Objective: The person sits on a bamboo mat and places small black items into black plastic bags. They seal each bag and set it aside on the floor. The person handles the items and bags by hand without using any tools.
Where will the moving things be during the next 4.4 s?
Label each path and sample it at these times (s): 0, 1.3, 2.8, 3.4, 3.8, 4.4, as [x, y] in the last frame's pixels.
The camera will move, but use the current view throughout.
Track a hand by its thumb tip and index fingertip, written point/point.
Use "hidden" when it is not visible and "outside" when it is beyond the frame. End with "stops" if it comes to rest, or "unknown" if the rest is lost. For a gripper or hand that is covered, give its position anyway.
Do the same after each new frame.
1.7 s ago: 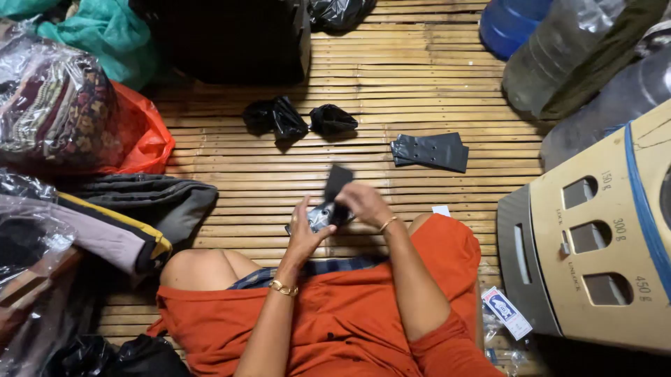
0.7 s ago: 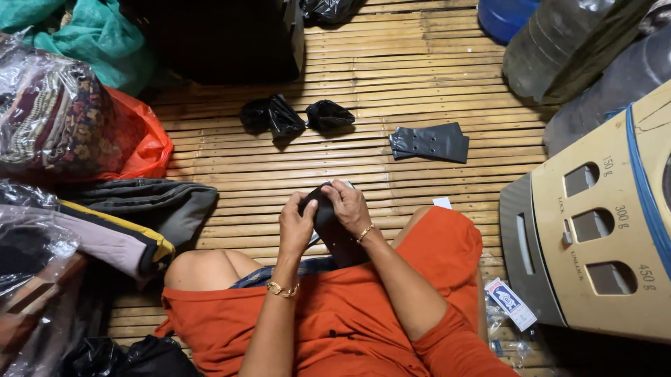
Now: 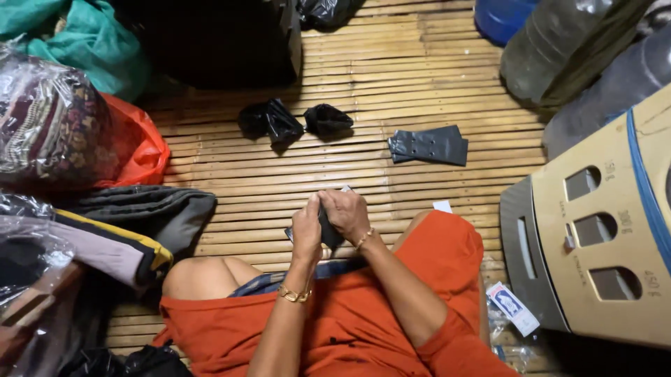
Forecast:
black plastic bag: [328, 227] [321, 213] [314, 214] [340, 198] [292, 217] [325, 191]
left hand: [313, 197]/[325, 213] [320, 213]/[310, 209] [292, 216]/[298, 210] [337, 226]/[333, 200] [269, 199]/[265, 206] [304, 213]/[304, 205]
right hand: [319, 194]/[326, 208] [319, 195]/[330, 186] [317, 201]/[310, 189] [341, 191]/[350, 170] [289, 225]/[285, 194] [336, 197]/[344, 166]

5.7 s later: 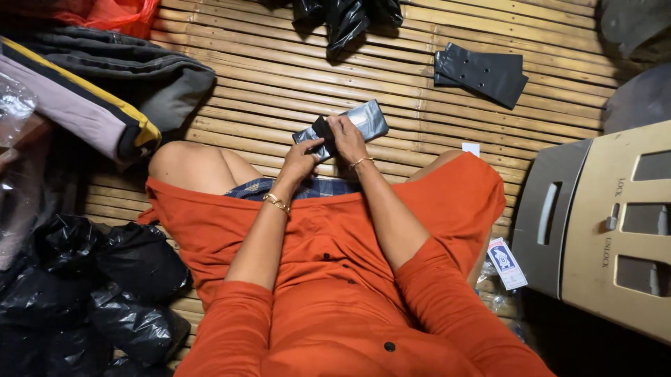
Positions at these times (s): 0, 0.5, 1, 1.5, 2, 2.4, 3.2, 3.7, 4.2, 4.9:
black plastic bag: [323, 128] [360, 112] [371, 140] [389, 141] [385, 139] [378, 151] [405, 129] [378, 97] [394, 124] [357, 128]
clear packet of black bags: [342, 130] [333, 138] [470, 178] stops
left hand: [317, 157]/[322, 141] [314, 157]/[318, 141] [372, 150]/[364, 119] [364, 134]/[360, 129] [350, 94]/[353, 129] [348, 97]/[356, 125] [375, 115]/[374, 107] [372, 124]/[371, 122] [354, 112]/[354, 115] [349, 115]/[325, 116]
right hand: [330, 121]/[330, 123] [400, 99]/[401, 86] [367, 126]/[354, 110] [374, 126]/[371, 84] [360, 115]/[375, 134] [360, 117]/[365, 131] [391, 105]/[389, 109] [370, 110]/[378, 92] [382, 106]/[394, 84] [349, 116]/[346, 96]

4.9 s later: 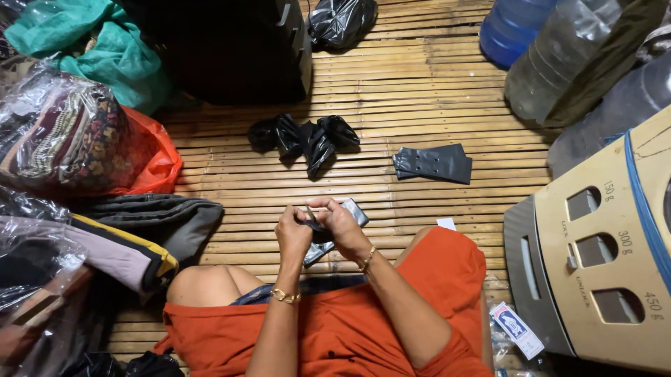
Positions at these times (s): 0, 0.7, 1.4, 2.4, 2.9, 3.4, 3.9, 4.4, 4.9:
black plastic bag: [318, 225] [340, 201] [352, 191] [277, 162] [252, 200] stops
black plastic bag: hidden hidden hidden hidden [308, 238] [308, 234] [301, 244] [308, 234] [359, 194]
clear packet of black bags: [333, 231] [333, 231] [333, 231] [303, 239] [307, 235] [303, 234] [310, 233] stops
left hand: [322, 217]/[303, 222] [337, 237]/[358, 225] [359, 236]/[360, 222] [286, 185]/[283, 173] [290, 256]/[294, 251] [301, 265]/[301, 245] [300, 264]/[294, 246] [303, 265]/[303, 243] [319, 249]/[298, 227]
right hand: [318, 218]/[313, 203] [361, 200]/[369, 178] [374, 180]/[385, 163] [301, 252]/[312, 240] [312, 240]/[310, 231] [312, 238]/[309, 221] [318, 220]/[313, 217] [312, 239]/[308, 224] [369, 187]/[366, 183]

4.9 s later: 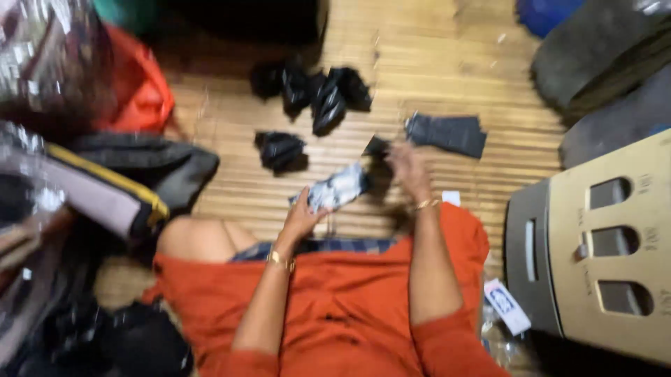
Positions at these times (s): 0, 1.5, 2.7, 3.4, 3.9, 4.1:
black plastic bag: [379, 159] [345, 217] [338, 189] [325, 171] [294, 168] [297, 171]
left hand: [330, 211]/[309, 188] [326, 170]/[338, 191] [334, 189]/[333, 184] [326, 185]/[320, 184] [275, 180]/[273, 177] [285, 181]/[281, 179]
right hand: [390, 154]/[387, 148] [337, 173]/[347, 190] [341, 176]/[343, 180] [339, 166]/[346, 154] [341, 169]/[344, 150] [338, 161]/[338, 154]

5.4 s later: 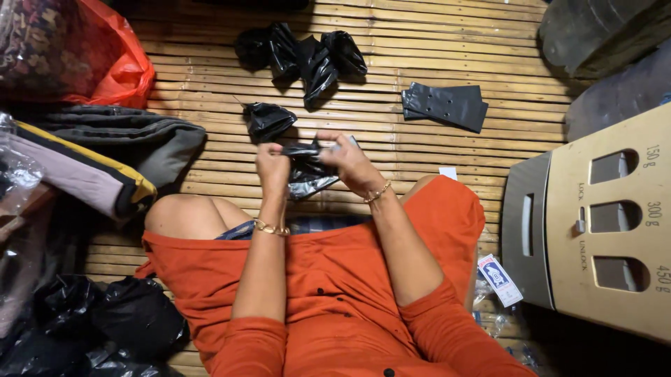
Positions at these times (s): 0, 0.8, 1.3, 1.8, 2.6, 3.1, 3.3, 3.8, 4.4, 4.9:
black plastic bag: [305, 163] [282, 89] [280, 81] stops
black plastic bag: hidden hidden hidden [307, 179] [386, 123] [341, 154] [326, 173] [320, 174] [315, 196] [323, 169]
clear packet of black bags: [316, 180] [316, 180] [310, 170] [304, 171] [298, 174] [281, 176] stops
left hand: [281, 159]/[281, 148] [301, 150]/[309, 129] [271, 166]/[275, 154] [286, 196]/[295, 188] [307, 190]/[299, 175] [317, 170]/[311, 164] [330, 175]/[325, 170] [306, 144]/[315, 176] [301, 146]/[313, 170] [300, 142]/[314, 174]
right hand: [317, 156]/[318, 131] [361, 143]/[372, 115] [291, 188]/[302, 175] [309, 177]/[308, 166] [396, 118]/[393, 119] [379, 130]/[386, 127] [326, 166]/[327, 145] [305, 165]/[322, 180] [300, 165]/[311, 171] [330, 134]/[333, 153]

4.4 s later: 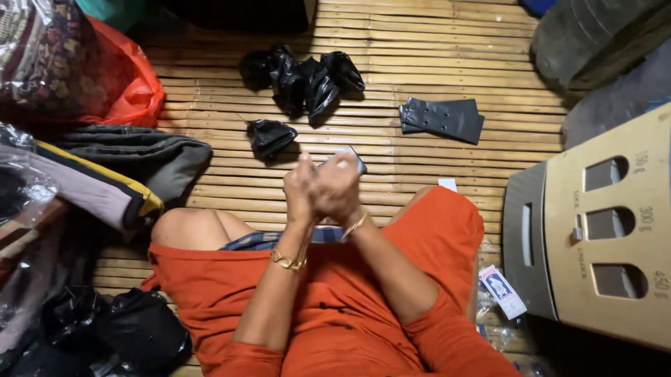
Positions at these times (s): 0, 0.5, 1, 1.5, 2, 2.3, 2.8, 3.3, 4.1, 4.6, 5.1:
black plastic bag: [320, 204] [327, 178] [329, 173] [329, 177] [297, 146] [317, 171] [327, 160] [296, 173] [284, 68] [257, 94] [257, 94]
clear packet of black bags: [338, 168] [338, 168] [338, 168] [338, 168] [338, 168] [338, 168] [338, 168] [338, 168] [330, 180] [329, 183] [334, 179]
left hand: [306, 156]/[318, 179] [305, 153]/[319, 182] [323, 171]/[322, 166] [330, 177]/[327, 175] [322, 171]/[318, 169] [302, 176]/[303, 165] [325, 181]/[328, 167] [274, 164]/[270, 164] [297, 148]/[287, 141] [284, 166]/[286, 165] [292, 194]/[293, 195]
right hand: [305, 174]/[316, 180] [334, 144]/[337, 162] [324, 161]/[329, 159] [326, 165]/[326, 156] [324, 155]/[330, 133] [327, 153]/[330, 138] [341, 150]/[344, 127] [298, 194]/[298, 153] [304, 200]/[310, 184] [325, 183]/[322, 168] [318, 188]/[311, 174]

